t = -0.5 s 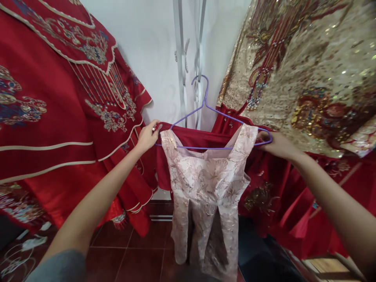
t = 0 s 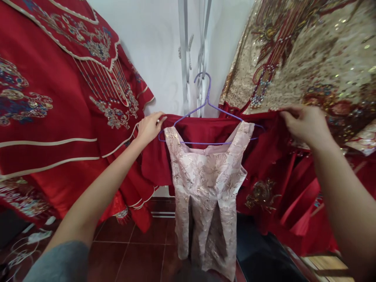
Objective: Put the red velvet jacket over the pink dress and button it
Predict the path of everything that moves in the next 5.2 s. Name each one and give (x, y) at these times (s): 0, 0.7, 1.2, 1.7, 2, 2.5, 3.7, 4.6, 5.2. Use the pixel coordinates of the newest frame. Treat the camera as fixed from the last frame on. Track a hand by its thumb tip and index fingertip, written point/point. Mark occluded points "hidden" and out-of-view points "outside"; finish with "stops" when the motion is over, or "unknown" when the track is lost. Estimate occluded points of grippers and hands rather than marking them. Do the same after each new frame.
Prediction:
red velvet jacket: (207, 132) (208, 134) (214, 145) (212, 140) (210, 140) (212, 146) (210, 158) stops
left hand: (166, 118)/(166, 117) (165, 127)/(162, 128) (194, 143)/(193, 140) (180, 137)/(176, 135) (184, 142)/(179, 139) (188, 145)/(184, 142) (204, 150)/(204, 148) (204, 145)/(203, 147) (205, 146)/(207, 147)
right hand: (281, 115)/(276, 111) (231, 141)/(230, 140) (205, 165)/(204, 163) (225, 159)/(224, 162) (206, 158)/(207, 163) (214, 155)/(222, 142) (209, 145)/(208, 142) stops

